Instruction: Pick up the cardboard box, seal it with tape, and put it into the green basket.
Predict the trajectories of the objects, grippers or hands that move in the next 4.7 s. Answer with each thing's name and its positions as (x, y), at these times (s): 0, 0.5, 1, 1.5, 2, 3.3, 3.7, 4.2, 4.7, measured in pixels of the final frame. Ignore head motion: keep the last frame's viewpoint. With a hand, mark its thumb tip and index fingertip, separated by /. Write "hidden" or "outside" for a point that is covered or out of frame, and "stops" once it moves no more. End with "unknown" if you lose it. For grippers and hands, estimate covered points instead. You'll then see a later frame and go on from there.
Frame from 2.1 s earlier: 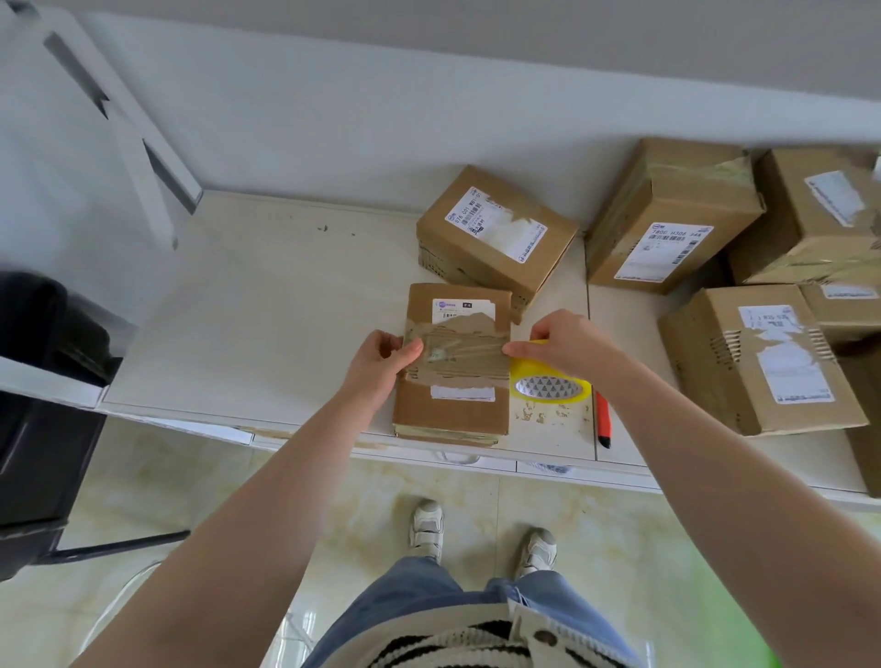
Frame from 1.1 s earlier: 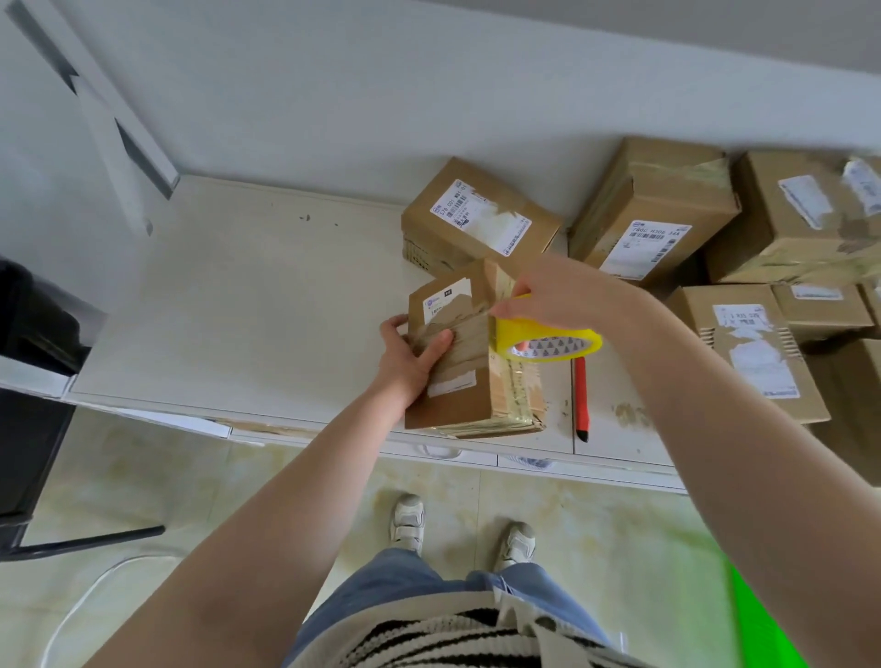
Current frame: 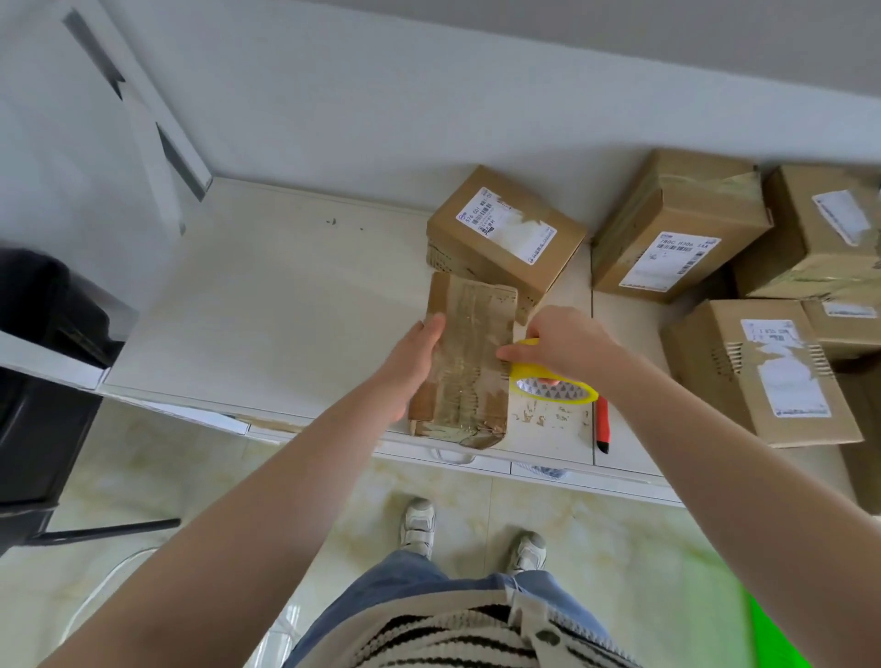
small cardboard box with torn label: (465, 358) (467, 355) (482, 364) (474, 374) (473, 365) (497, 359) (489, 372) (476, 377) (460, 370)
yellow tape roll: (553, 381) (550, 384) (559, 364) (520, 353) (546, 367) (589, 354) (529, 336) (505, 332) (508, 338)
left hand: (447, 309)/(439, 323) (467, 328)/(463, 335) (457, 335)/(445, 323) (467, 327)/(423, 302) (486, 329)/(424, 307) (475, 342)/(470, 350) (477, 293)/(466, 288) (465, 301)/(447, 284) (445, 298)/(434, 299)
right hand: (495, 349)/(544, 356) (495, 347)/(529, 363) (499, 318)/(545, 342) (476, 305)/(516, 330) (483, 327)/(535, 342) (524, 315)/(582, 329) (478, 287)/(526, 319) (464, 276)/(509, 302) (443, 289)/(498, 308)

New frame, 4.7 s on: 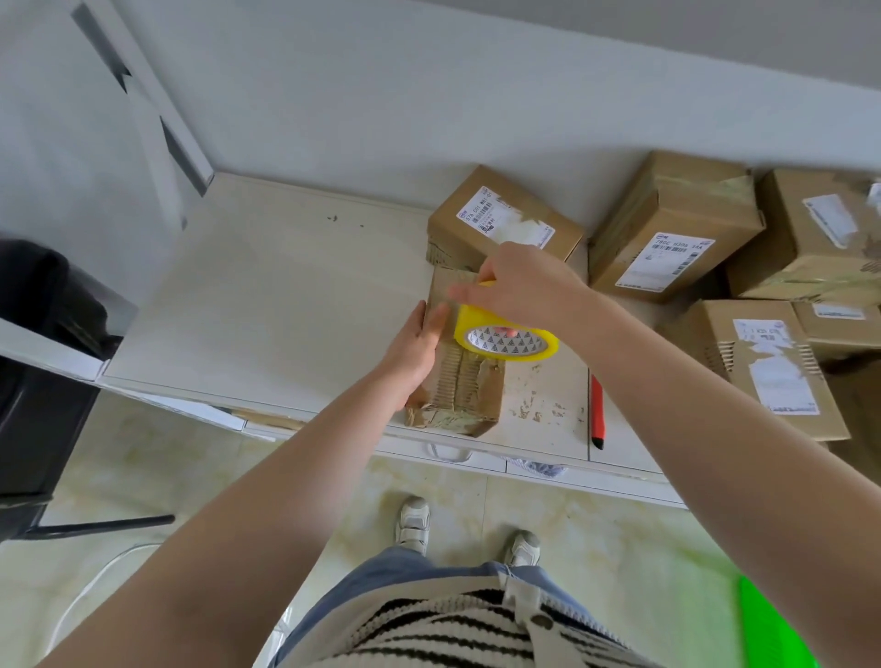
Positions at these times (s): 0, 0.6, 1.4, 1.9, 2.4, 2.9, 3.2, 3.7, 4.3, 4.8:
small cardboard box with torn label: (458, 365) (461, 349) (470, 357) (461, 363) (449, 355) (437, 358) (442, 356) (451, 357) (459, 356) (461, 357)
yellow tape roll: (507, 332) (561, 358) (581, 348) (536, 347) (555, 361) (527, 354) (544, 362) (538, 367) (546, 362) (565, 368)
left hand: (445, 294)/(433, 296) (436, 305)/(430, 299) (478, 323)/(426, 303) (466, 312)/(423, 281) (427, 317)/(407, 296) (408, 317)/(414, 337) (410, 318)/(415, 338) (417, 324)/(394, 309) (469, 326)/(452, 280) (476, 329)/(457, 281)
right hand: (444, 283)/(497, 303) (496, 331)/(544, 346) (501, 303)/(545, 323) (473, 294)/(521, 313) (482, 319)/(534, 329) (461, 314)/(516, 329) (485, 333)/(528, 342) (483, 339)/(515, 343) (489, 337)/(519, 335) (589, 343)/(589, 360)

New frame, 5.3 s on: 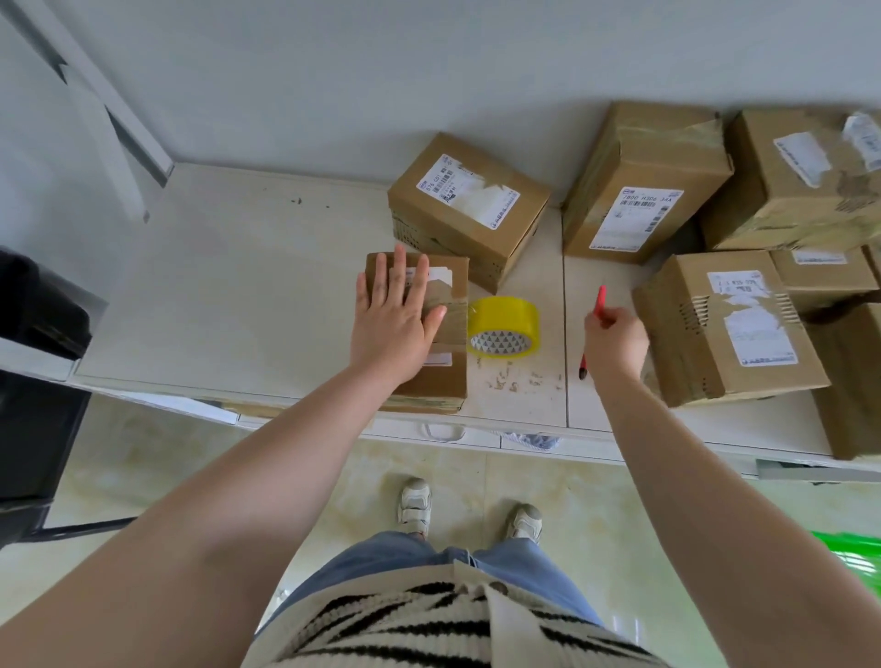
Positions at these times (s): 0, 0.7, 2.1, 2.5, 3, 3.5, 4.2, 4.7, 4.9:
small cardboard box with torn label: (427, 331) (425, 331) (424, 330) (424, 328) (427, 328) (424, 329) (399, 326) stops
yellow tape roll: (502, 326) (502, 326) (502, 326) (502, 326) (504, 330) (520, 345) (531, 341) (523, 330) (504, 327)
red utility knife: (593, 331) (510, 302) (518, 346) (574, 330) (565, 373) stops
left hand: (440, 303)/(419, 253) (438, 302)/(418, 253) (438, 302)/(420, 254) (440, 302)/(420, 254) (439, 302)/(422, 254) (440, 304)/(421, 254) (507, 310)/(500, 309) (511, 296)/(509, 302) (501, 288)/(500, 297)
right hand: (597, 315)/(592, 320) (502, 275)/(504, 295) (491, 321)/(497, 329) (579, 308)/(569, 326) (479, 299)/(482, 282) (499, 311)/(499, 317) (519, 327)/(507, 299) (515, 310)/(518, 290) (522, 308)/(552, 276)

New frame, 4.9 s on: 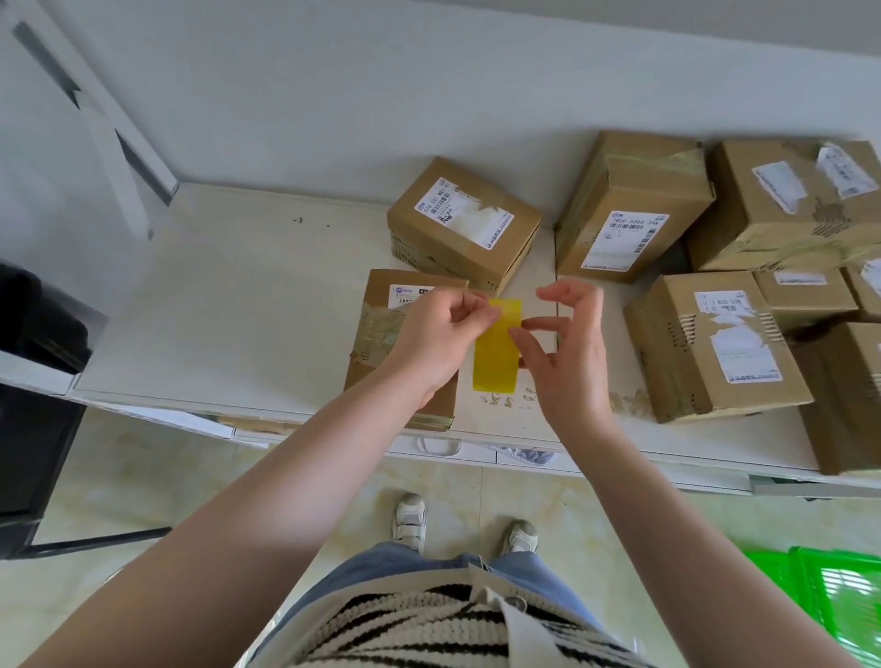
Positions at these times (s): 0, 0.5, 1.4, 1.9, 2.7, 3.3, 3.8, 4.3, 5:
yellow tape roll: (497, 346) (489, 355) (515, 369) (540, 391) stops
left hand: (495, 307)/(494, 315) (500, 304)/(481, 275) (458, 290)/(444, 284) (393, 320)/(383, 336) (442, 304)/(416, 260) (432, 308)/(408, 262) (423, 294)/(390, 255) (411, 297)/(374, 251) (431, 278)/(401, 234)
right hand: (515, 326)/(543, 297) (504, 314)/(499, 319) (529, 325)/(517, 339) (456, 315)/(459, 296) (456, 319)/(454, 338) (460, 316)/(444, 329) (445, 303)/(447, 298) (430, 334)/(458, 298) (454, 331)/(456, 302)

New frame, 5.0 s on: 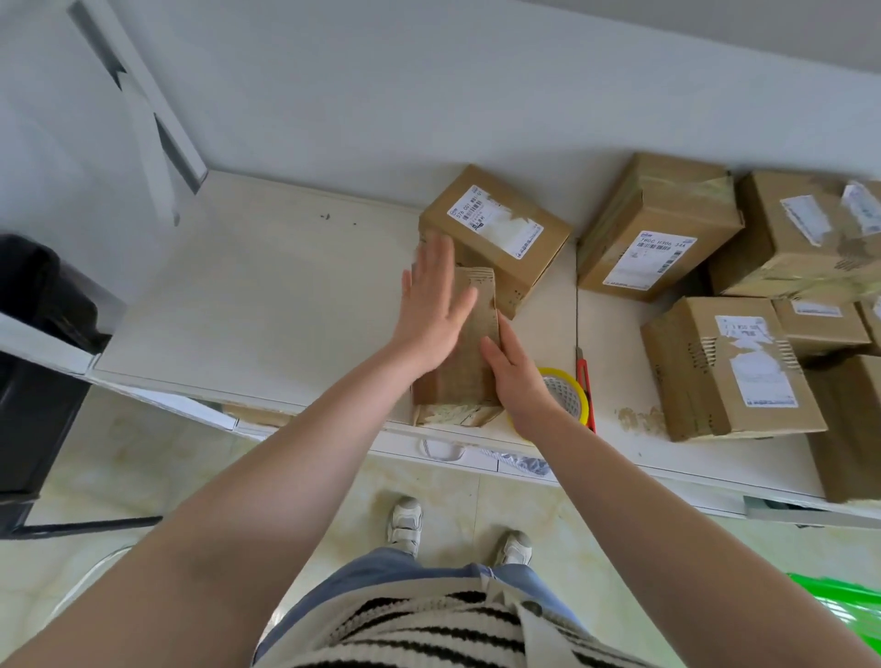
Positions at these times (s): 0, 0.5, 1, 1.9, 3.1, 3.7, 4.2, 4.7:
small cardboard box with torn label: (458, 347) (424, 338) (479, 352) outside outside outside (827, 638) (825, 634)
left hand: (467, 284)/(439, 238) (421, 310)/(378, 324) (474, 328)/(419, 309) outside outside outside (808, 623)/(801, 602) (810, 619)/(803, 602)
right hand: (484, 337)/(486, 309) (483, 315)/(469, 318) (501, 323)/(521, 334) outside outside outside (811, 635)/(813, 649) (812, 631)/(813, 647)

